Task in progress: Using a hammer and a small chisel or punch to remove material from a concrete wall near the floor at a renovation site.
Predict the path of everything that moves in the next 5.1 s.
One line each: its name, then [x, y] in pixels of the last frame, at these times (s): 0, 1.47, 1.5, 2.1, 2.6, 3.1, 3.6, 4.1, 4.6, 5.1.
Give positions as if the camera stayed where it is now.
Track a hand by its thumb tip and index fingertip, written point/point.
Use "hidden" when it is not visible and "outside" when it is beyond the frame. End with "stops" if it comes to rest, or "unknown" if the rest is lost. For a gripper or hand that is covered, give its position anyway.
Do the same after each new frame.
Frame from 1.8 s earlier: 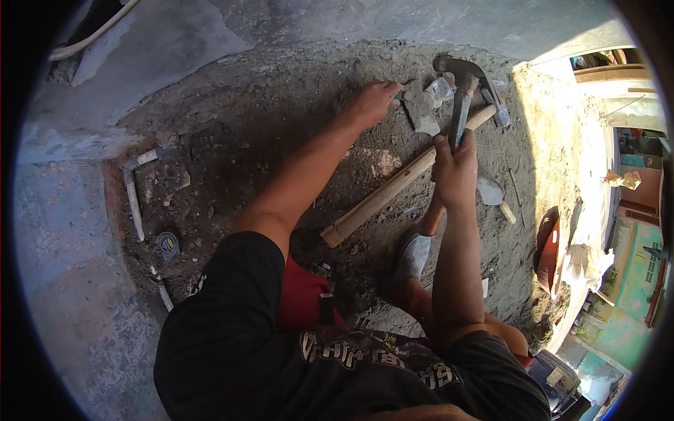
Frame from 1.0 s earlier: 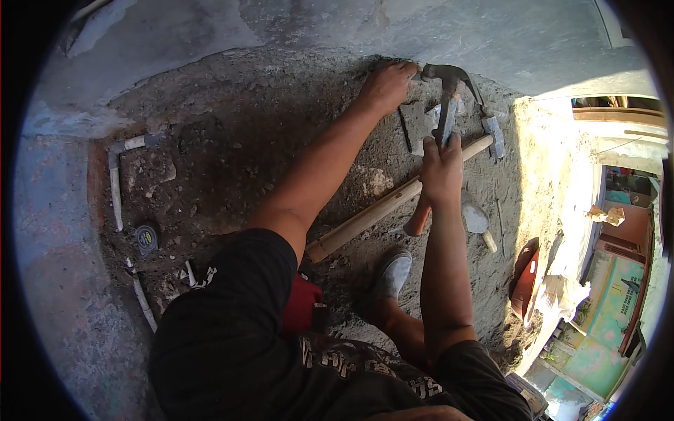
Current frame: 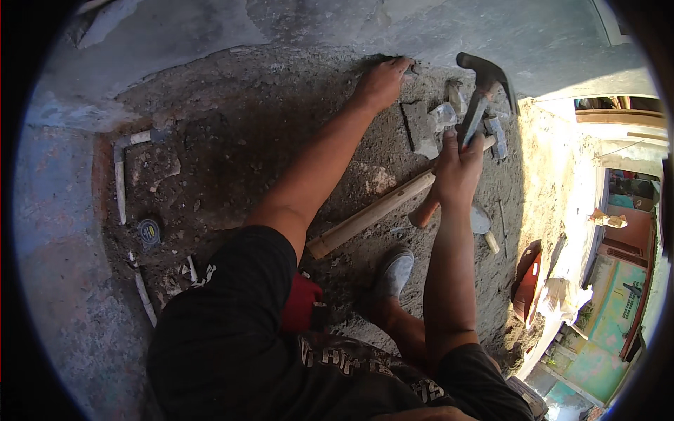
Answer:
claw hammer with orange and gray handle: [470, 124] [564, 162] [508, 139] [502, 122] [595, 201] [439, 124] [489, 171] [409, 165] [359, 162] [301, 114]
small steel chisel: [406, 67] [409, 65] [414, 69] [398, 68] [400, 63] [402, 68] [418, 106] [315, 93] [266, 79] [271, 60]
left hand: [396, 77]/[404, 64] [404, 72]/[409, 56] [407, 72]/[412, 57] [399, 70]/[398, 54] [390, 73]/[396, 57] [401, 74]/[404, 59] [410, 108]/[425, 98] [323, 104]/[314, 84] [278, 71]/[263, 76] [284, 61]/[265, 55]
right hand: [445, 134]/[454, 141] [517, 141]/[510, 146] [486, 136]/[486, 143] [478, 133]/[483, 134] [549, 152]/[543, 153] [426, 144]/[439, 141] [464, 183]/[467, 176] [388, 191]/[394, 173] [327, 195]/[343, 164] [273, 146]/[298, 129]

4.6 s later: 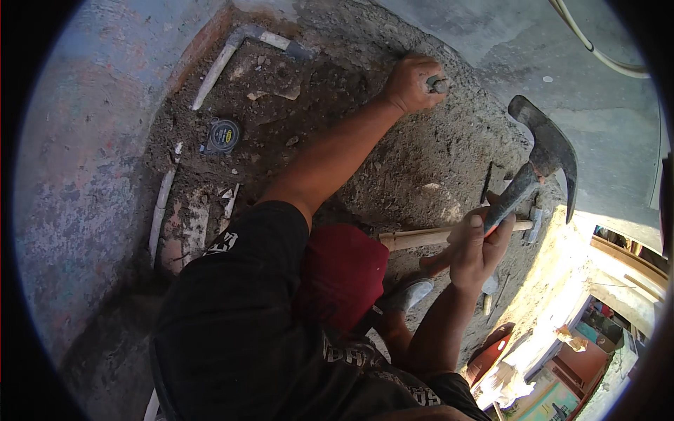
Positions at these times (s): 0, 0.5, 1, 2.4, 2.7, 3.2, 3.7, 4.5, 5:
claw hammer with orange and gray handle: [505, 204] [507, 155] [553, 203] [554, 196] [501, 152] [571, 205] [468, 142] [474, 195] [454, 154]
small steel chisel: [434, 84] [446, 74] [444, 69] [442, 62] [438, 72] [433, 66] [433, 69] [426, 113] [406, 52]
left hand: [446, 86]/[434, 80] [453, 81]/[446, 67] [450, 74]/[443, 63] [450, 74]/[442, 62] [447, 59]/[440, 45] [441, 67]/[433, 60] [441, 71]/[432, 65] [436, 108]/[426, 107] [413, 56]/[407, 42]
right hand: [477, 214]/[485, 196] [475, 159]/[484, 156] [514, 173]/[520, 168] [520, 175]/[519, 174] [474, 158]/[481, 157] [546, 169]/[546, 165] [445, 153]/[451, 149] [446, 203]/[452, 198] [427, 173]/[436, 159]

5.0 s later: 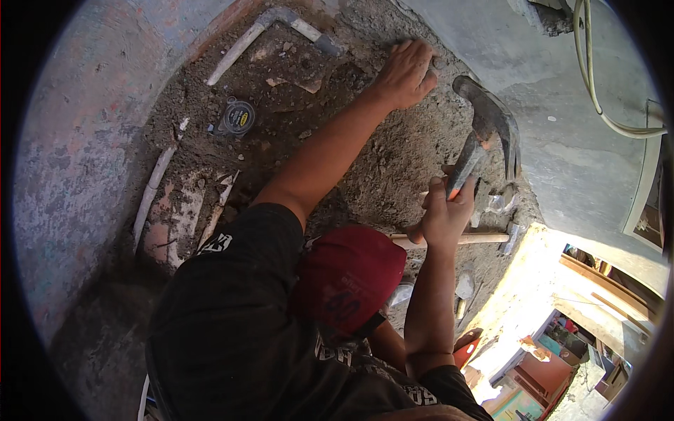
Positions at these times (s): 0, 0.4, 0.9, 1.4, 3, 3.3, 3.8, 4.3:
claw hammer with orange and gray handle: [463, 168] [480, 155] [459, 132] [447, 133] [449, 132] [449, 150] [489, 168] [474, 149]
small steel chisel: [430, 68] [405, 43] [411, 47] [407, 56] [399, 62] [399, 63] [421, 70] [422, 73]
left hand: [436, 74]/[433, 59] [401, 52]/[400, 31] [401, 56]/[415, 42] [402, 61]/[411, 43] [396, 52]/[407, 35] [393, 65]/[404, 49] [423, 80]/[432, 59] [424, 87]/[434, 66]
right hand: [438, 181]/[446, 170] [454, 167]/[459, 160] [439, 140]/[447, 141] [429, 147]/[439, 151] [434, 137]/[437, 141] [429, 154]/[432, 161] [460, 163]/[460, 168] [459, 149]/[462, 156]

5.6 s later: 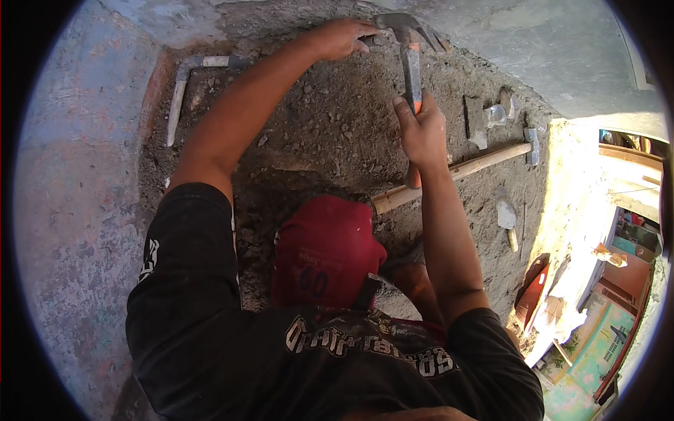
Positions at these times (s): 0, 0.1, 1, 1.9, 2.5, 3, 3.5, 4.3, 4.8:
claw hammer with orange and gray handle: [414, 91] [467, 89] [403, 82] [400, 89] [442, 85] [414, 110] [457, 131] [432, 89] [464, 89]
small steel chisel: [371, 39] [358, 27] [355, 35] [363, 31] [366, 29] [359, 42] [378, 36] [387, 27] [384, 30]
left hand: [371, 47]/[381, 29] [365, 41]/[374, 22] [363, 49]/[371, 29] [361, 43]/[370, 22] [368, 41]/[376, 22] [358, 50]/[366, 30] [378, 40]/[388, 31] [390, 37]/[389, 19] [387, 43]/[388, 21]
right hand: [405, 97]/[414, 104] [424, 90]/[428, 97] [402, 93]/[409, 99] [418, 96]/[424, 95] [418, 100]/[424, 96] [400, 127]/[404, 123] [433, 146]/[434, 141] [421, 97]/[431, 105] [435, 98]/[442, 104]

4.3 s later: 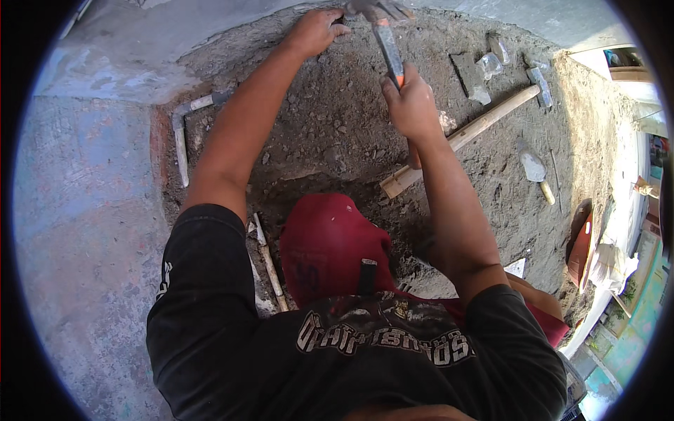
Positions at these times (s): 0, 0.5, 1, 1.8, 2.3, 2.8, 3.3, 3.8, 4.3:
claw hammer with orange and gray handle: [394, 63] [423, 52] [416, 57] [393, 74] [471, 102] [484, 111] [483, 106] [457, 77] [517, 69]
small steel chisel: [340, 20] [338, 24] [352, 22] [342, 33] [399, 96] [406, 60] [401, 33] [396, 32] [392, 31]
left hand: [345, 28]/[339, 12] [346, 34]/[339, 14] [354, 34]/[347, 14] [350, 41]/[349, 28] [384, 87]/[400, 83] [398, 66]/[409, 55] [393, 44]/[396, 30] [386, 36]/[388, 25] [391, 36]/[382, 24]
right hand: [385, 75]/[401, 79] [396, 72]/[408, 74] [402, 67]/[414, 70] [395, 91]/[403, 85] [449, 118]/[451, 113] [465, 126]/[464, 120] [469, 116]/[465, 112] [443, 80]/[446, 81] [467, 68]/[470, 69]

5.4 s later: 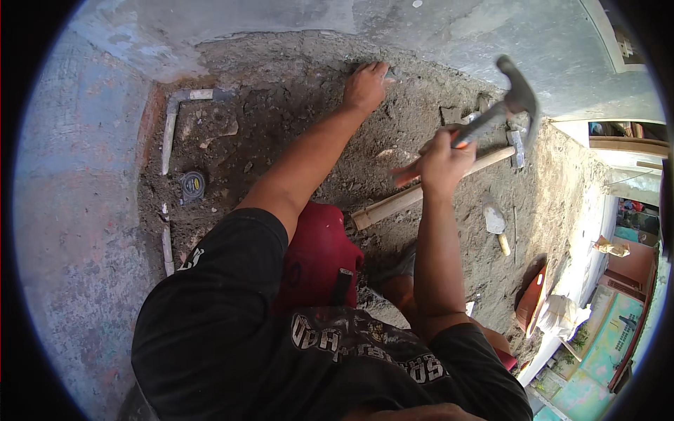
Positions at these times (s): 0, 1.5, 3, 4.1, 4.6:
claw hammer with orange and gray handle: [473, 129] [498, 148] [454, 128] [477, 131] [418, 131]
small steel chisel: [386, 77] [362, 96] [397, 85] [399, 83] [391, 83]
left hand: [386, 81]/[379, 68] [358, 103]/[355, 91] [394, 89]/[396, 76] [395, 86]/[390, 73] [398, 86]/[395, 69]
right hand: [441, 134]/[444, 133] [470, 143]/[476, 141] [439, 134]/[441, 135] [441, 135]/[443, 134] [410, 147]/[413, 145]

